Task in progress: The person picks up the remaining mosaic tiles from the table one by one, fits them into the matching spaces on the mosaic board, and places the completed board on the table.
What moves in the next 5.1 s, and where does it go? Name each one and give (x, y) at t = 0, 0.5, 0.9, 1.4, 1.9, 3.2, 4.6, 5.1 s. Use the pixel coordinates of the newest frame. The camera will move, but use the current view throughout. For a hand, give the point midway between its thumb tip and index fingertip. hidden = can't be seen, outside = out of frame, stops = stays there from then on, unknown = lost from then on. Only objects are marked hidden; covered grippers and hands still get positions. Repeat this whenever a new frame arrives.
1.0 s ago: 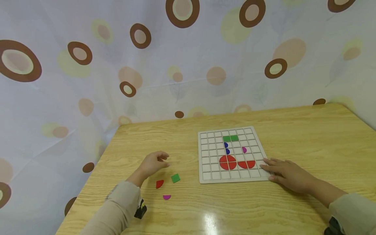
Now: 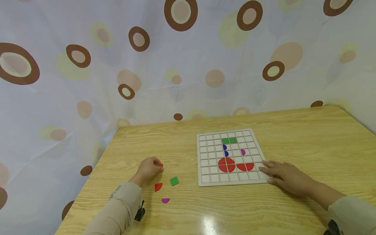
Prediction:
red quarter-circle tile: (160, 165) (161, 165) (162, 167) (168, 165) (180, 163) (214, 156) (240, 159) (240, 160)
left hand: (167, 165) (167, 165) (168, 165) (173, 161) (185, 159) (217, 152) (243, 154) (242, 154)

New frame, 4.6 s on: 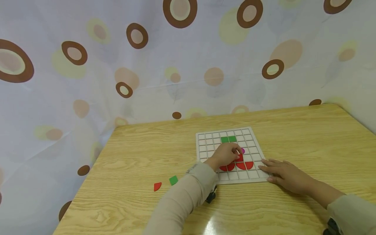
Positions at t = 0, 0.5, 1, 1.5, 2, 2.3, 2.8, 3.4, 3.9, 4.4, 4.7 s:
left hand: (242, 153) (242, 153) (241, 156) (242, 156) (242, 153) (236, 153) (226, 153) (207, 157) (187, 162) (172, 169) (167, 174)

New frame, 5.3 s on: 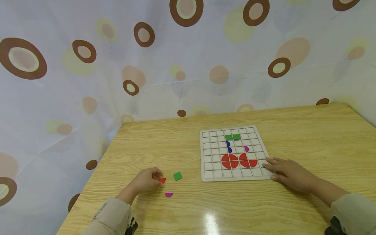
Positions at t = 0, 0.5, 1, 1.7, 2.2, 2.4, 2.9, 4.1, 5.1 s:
red quarter-circle tile: (162, 181) (163, 182) (163, 182) (165, 175) (176, 170) (181, 169) (197, 164) (236, 156) (250, 154)
left hand: (169, 178) (169, 180) (169, 181) (173, 170) (183, 165) (189, 163) (204, 159) (239, 152) (252, 151)

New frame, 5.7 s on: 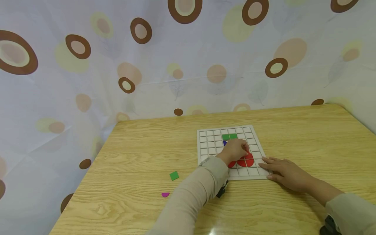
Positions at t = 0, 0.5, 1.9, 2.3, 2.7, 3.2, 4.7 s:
left hand: (250, 152) (250, 152) (251, 150) (243, 150) (236, 153) (219, 155) (177, 184)

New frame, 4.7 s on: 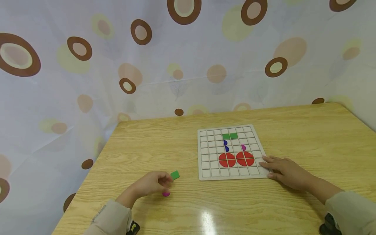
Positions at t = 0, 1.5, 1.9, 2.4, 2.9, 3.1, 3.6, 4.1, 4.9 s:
magenta semicircle tile: (166, 195) (167, 195) (167, 194) (175, 188) (191, 178) (200, 172) (219, 159) (229, 150) (240, 138)
left hand: (177, 183) (173, 192) (174, 192) (182, 186) (199, 177) (207, 171) (224, 157) (234, 146) (243, 136)

